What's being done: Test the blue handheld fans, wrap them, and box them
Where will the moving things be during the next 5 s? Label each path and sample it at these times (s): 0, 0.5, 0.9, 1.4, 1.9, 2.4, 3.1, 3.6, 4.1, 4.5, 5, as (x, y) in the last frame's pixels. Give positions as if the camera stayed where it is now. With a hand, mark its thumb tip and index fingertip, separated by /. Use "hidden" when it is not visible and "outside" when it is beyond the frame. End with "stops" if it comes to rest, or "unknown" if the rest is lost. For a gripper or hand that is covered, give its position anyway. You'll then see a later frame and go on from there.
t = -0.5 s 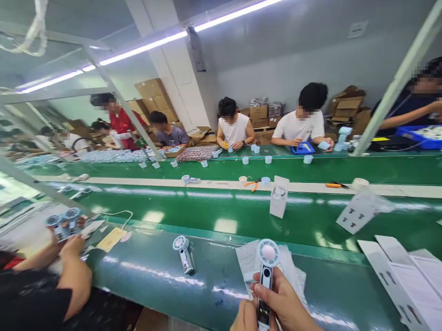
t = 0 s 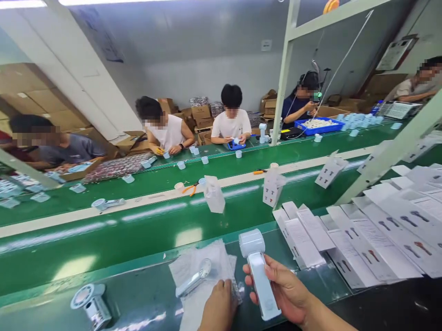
light blue handheld fan: (258, 271) (270, 264) (262, 279) (246, 284) (267, 275) (277, 274) (274, 303) (271, 313) (264, 295) (257, 280) (239, 261)
clear bubble wrap bag: (206, 280) (206, 280) (213, 287) (212, 308) (232, 289) (242, 264) (243, 265) (248, 264) (255, 285) (257, 278) (236, 261)
left hand: (229, 306)/(231, 295) (212, 319)/(220, 288) (208, 318)/(214, 300) (210, 309)/(216, 309) (221, 246)/(225, 244) (243, 287)/(248, 290) (243, 288)/(252, 291) (250, 299)/(261, 291) (255, 297)/(261, 298) (256, 293)/(252, 260) (226, 260)/(222, 256)
right hand: (264, 272)/(254, 262) (271, 258)/(264, 257) (260, 270)/(255, 277) (244, 276)/(239, 283) (265, 267)/(259, 269) (275, 270)/(273, 270) (269, 296)/(262, 284) (264, 293)/(267, 284) unknown

